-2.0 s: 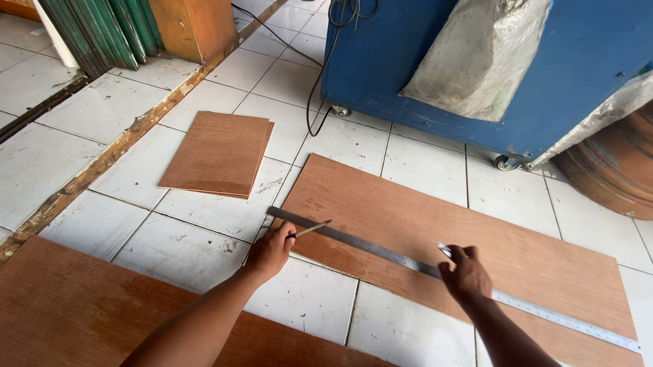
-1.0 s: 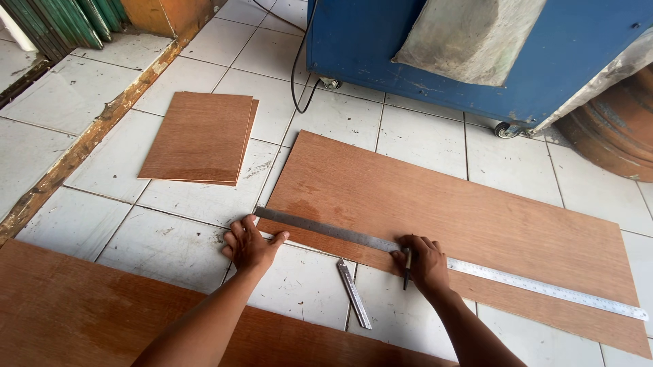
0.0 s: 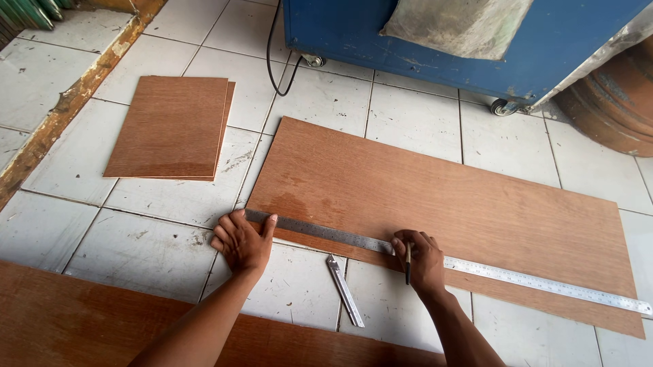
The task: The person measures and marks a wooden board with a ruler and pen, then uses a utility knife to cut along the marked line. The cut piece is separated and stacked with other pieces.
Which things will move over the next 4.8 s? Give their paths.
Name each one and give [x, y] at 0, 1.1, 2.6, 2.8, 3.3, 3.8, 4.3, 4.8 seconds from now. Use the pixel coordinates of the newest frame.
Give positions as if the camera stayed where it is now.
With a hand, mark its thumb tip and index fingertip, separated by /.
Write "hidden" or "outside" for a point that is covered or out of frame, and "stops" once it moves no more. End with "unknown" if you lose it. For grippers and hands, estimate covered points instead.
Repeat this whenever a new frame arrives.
long steel ruler: [445, 262] [433, 260] [430, 259] [430, 259] [431, 260] [437, 260] [430, 262] [429, 245]
black pen: [408, 263] [396, 243] [379, 218] [380, 219] [379, 218] [370, 243] [387, 253] [392, 239]
long plywood board: [437, 219] [437, 219] [437, 219] [437, 219] [437, 219] [432, 217] [414, 219] [395, 206]
left hand: [274, 219]/[243, 217] [276, 220]/[244, 215] [276, 217]/[244, 217] [275, 218]/[244, 217] [276, 218]/[244, 217] [264, 202]/[246, 209] [215, 213]/[207, 209] [241, 210]/[215, 203]
right hand: [392, 238]/[398, 238] [382, 227]/[378, 215] [358, 220]/[356, 229] [358, 219]/[356, 227] [358, 219]/[357, 230] [356, 252]/[360, 233] [373, 258]/[375, 242] [380, 241]/[385, 225]

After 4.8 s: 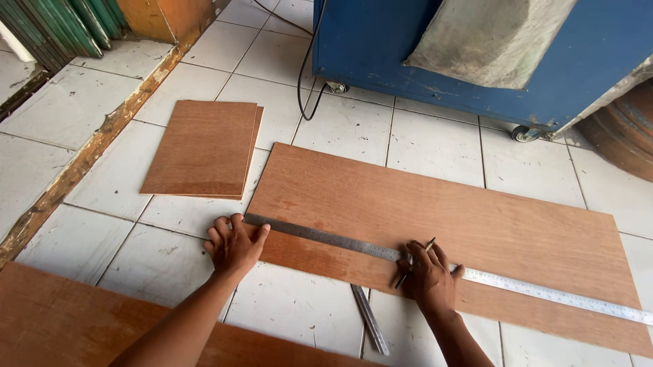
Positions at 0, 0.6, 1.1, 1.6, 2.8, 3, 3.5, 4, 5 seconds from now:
long steel ruler: [454, 270] [422, 221] [402, 180] [421, 207] [430, 210] [429, 210] [430, 210] [431, 210] [436, 213]
black pen: [415, 262] [422, 225] [417, 186] [425, 214] [404, 189] [384, 182] [386, 180] [384, 180] [410, 177]
left hand: [266, 228]/[242, 221] [289, 179]/[261, 174] [284, 178]/[257, 174] [291, 189]/[256, 184] [297, 180]/[265, 175] [297, 179]/[265, 175] [296, 179]/[265, 174] [296, 179]/[265, 175] [287, 179]/[260, 173]
right hand: [403, 264]/[408, 247] [405, 226]/[408, 212] [410, 192]/[410, 175] [407, 213]/[417, 205] [388, 177]/[381, 177] [366, 176]/[367, 173] [364, 179]/[365, 184] [362, 179]/[363, 184] [399, 168]/[393, 161]

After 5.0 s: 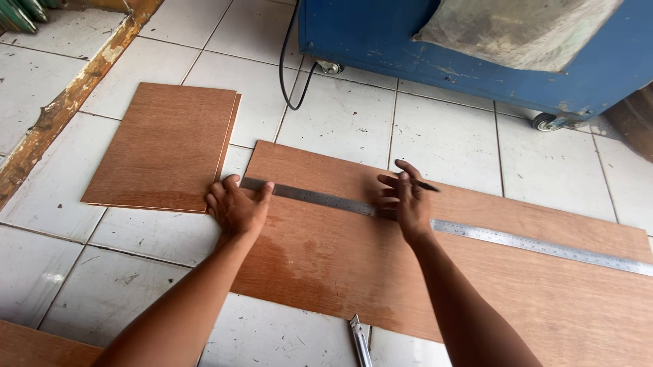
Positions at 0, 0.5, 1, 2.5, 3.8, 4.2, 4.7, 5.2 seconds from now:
long steel ruler: [449, 227] [446, 238] [408, 207] [298, 321] [298, 248] [299, 251] stops
black pen: [418, 182] [453, 226] [419, 201] [421, 293] stops
silver utility knife: [360, 343] [360, 343] [360, 343] [350, 334] [314, 303] [313, 307] stops
long plywood board: [434, 257] [453, 279] [393, 234] [397, 220] stops
left hand: [270, 187]/[236, 181] [235, 175]/[237, 184] [187, 197]/[186, 204] [306, 335]/[292, 295] [297, 249]/[292, 208] [300, 248]/[293, 207] [302, 252]/[294, 207] [303, 254]/[294, 205]
right hand: [406, 174]/[398, 164] [443, 229]/[445, 228] [404, 195]/[413, 211] outside/[362, 363] [298, 316]/[314, 291] [300, 320]/[314, 290] [304, 335]/[315, 303] [305, 333]/[316, 302]

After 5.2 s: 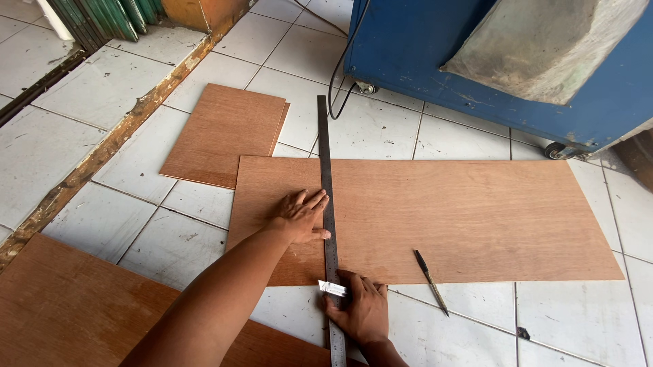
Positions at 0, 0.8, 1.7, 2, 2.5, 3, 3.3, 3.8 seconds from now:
silver utility knife: [335, 290] [336, 288] [339, 281] [351, 271] [353, 271] [339, 282] [343, 272] [337, 281]
left hand: [331, 236]/[328, 196] [329, 256]/[328, 195] [329, 258]/[328, 196] [330, 259]/[328, 195] [330, 258]/[329, 194] [328, 260]/[328, 195] [317, 264]/[328, 194] [329, 261]/[333, 194]
right hand: [328, 300]/[339, 276] [331, 293]/[340, 286] [333, 285]/[343, 272] [347, 289]/[358, 274] [354, 287]/[361, 282] [345, 291]/[341, 280] [348, 284]/[347, 271] [322, 298]/[344, 282]

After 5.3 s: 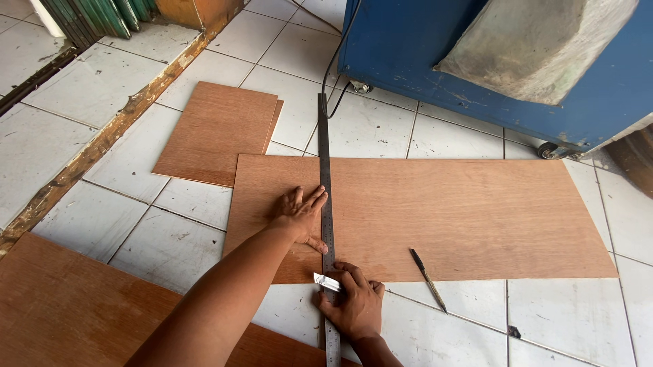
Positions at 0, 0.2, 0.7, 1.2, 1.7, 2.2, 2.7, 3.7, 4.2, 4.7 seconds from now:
long steel ruler: [328, 232] [328, 232] [328, 232] [328, 233] [328, 232] [328, 232] [328, 234] [329, 232] [328, 220] [328, 212]
silver utility knife: [330, 283] [329, 283] [329, 283] [329, 283] [329, 283] [329, 283] [330, 286] [335, 281] [355, 192] [339, 165]
right hand: [323, 297]/[328, 276] [322, 297]/[327, 276] [323, 297]/[330, 276] [323, 296]/[329, 275] [322, 296]/[331, 276] [319, 297]/[330, 277] [322, 297]/[332, 282] [327, 283]/[337, 283] [349, 198]/[345, 202] [338, 174]/[339, 182]

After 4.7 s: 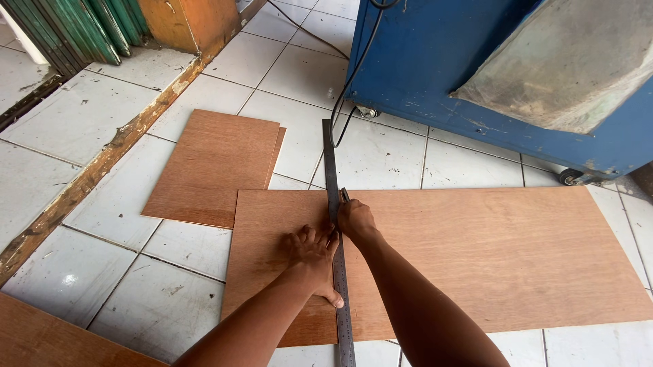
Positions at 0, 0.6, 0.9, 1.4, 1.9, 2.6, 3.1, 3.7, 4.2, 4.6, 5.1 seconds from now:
long steel ruler: [339, 260] [339, 259] [339, 262] [339, 266] [339, 273] [337, 284] [337, 285] [316, 304] [307, 279] [306, 268] [307, 269]
silver utility knife: [346, 198] [341, 195] [341, 202] [344, 222] [348, 264] [349, 314] [352, 351] [381, 304] [347, 216] [342, 199] [342, 198]
left hand: [342, 310]/[338, 231] [342, 310]/[338, 231] [346, 313]/[337, 238] [345, 311]/[336, 243] [339, 312]/[336, 239] [342, 313]/[332, 242] [340, 315]/[333, 244] outside/[328, 291] [311, 358]/[322, 299] stops
right hand: [345, 208]/[346, 217] [341, 213]/[344, 213] [344, 223]/[347, 222] [345, 250]/[348, 251] [349, 291]/[350, 292] [354, 344]/[352, 349] outside [388, 327]/[383, 342] [353, 224]/[348, 232] [344, 207]/[352, 211] [347, 204]/[346, 215]

